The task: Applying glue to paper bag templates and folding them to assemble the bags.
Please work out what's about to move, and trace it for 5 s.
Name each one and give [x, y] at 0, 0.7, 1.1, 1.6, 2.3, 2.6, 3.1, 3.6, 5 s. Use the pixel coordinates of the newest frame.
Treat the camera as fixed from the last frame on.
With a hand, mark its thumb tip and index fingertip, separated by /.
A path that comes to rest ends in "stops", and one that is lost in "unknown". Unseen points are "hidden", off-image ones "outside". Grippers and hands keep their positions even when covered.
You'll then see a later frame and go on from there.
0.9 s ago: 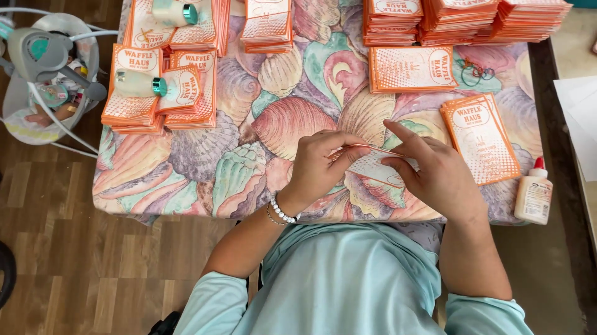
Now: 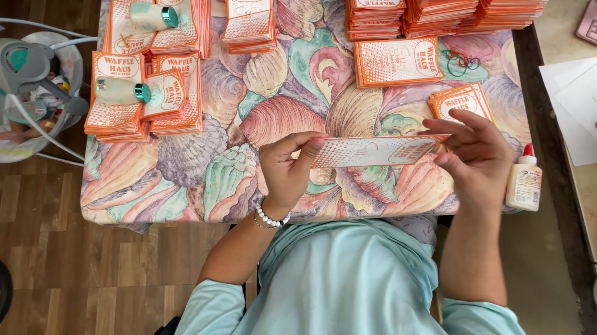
orange and white Waffle Haus paper bag: [375, 152] [380, 158] [378, 157] [380, 157] [379, 159] [378, 159] [365, 154] [324, 142] [466, 129]
left hand: [322, 141]/[325, 137] [327, 143]/[328, 140] [325, 143]/[325, 138] [328, 142]/[327, 140] [328, 142]/[327, 140] [327, 143]/[326, 139] [336, 143]/[336, 140] [273, 125]/[273, 128] [450, 112]/[427, 114]
right hand: [436, 157]/[452, 116] [437, 137]/[462, 114] [434, 136]/[459, 112] [439, 136]/[457, 118] [436, 134]/[446, 127] [435, 134]/[444, 127] [361, 158]/[376, 131] [485, 109]/[476, 119] [472, 127]/[500, 104]

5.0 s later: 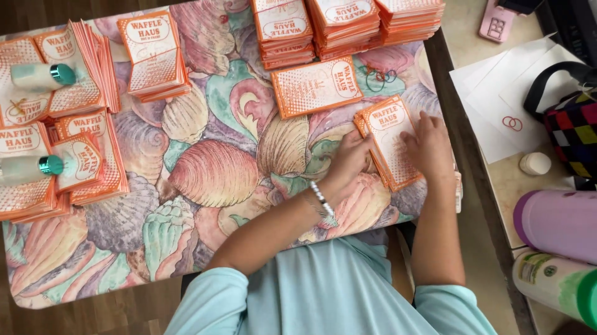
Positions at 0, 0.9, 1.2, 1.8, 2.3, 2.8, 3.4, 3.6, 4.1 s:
small stack of Waffle Haus paper bags: [390, 145] [370, 149] [374, 157] [333, 100] [335, 87] [335, 95] [279, 114] [285, 104] [275, 100]
stack of Waffle Haus paper bags: [317, 87] [317, 87] [317, 87] [317, 87] [327, 93] [329, 104] [289, 106] [293, 91] [285, 86]
left hand: [374, 134]/[358, 130] [350, 156]/[352, 132] [345, 153]/[353, 147] [283, 67]/[286, 58] [308, 84]/[300, 72] [307, 111]/[310, 96] [271, 132]/[261, 102] [276, 131]/[268, 107] [264, 124]/[258, 117]
right hand: [402, 136]/[423, 111] [371, 160]/[388, 134] [373, 163]/[391, 146] [350, 110]/[349, 96] [343, 111]/[340, 111] [336, 121]/[341, 112] [298, 132]/[296, 106] [303, 131]/[303, 105] [300, 127]/[297, 96]

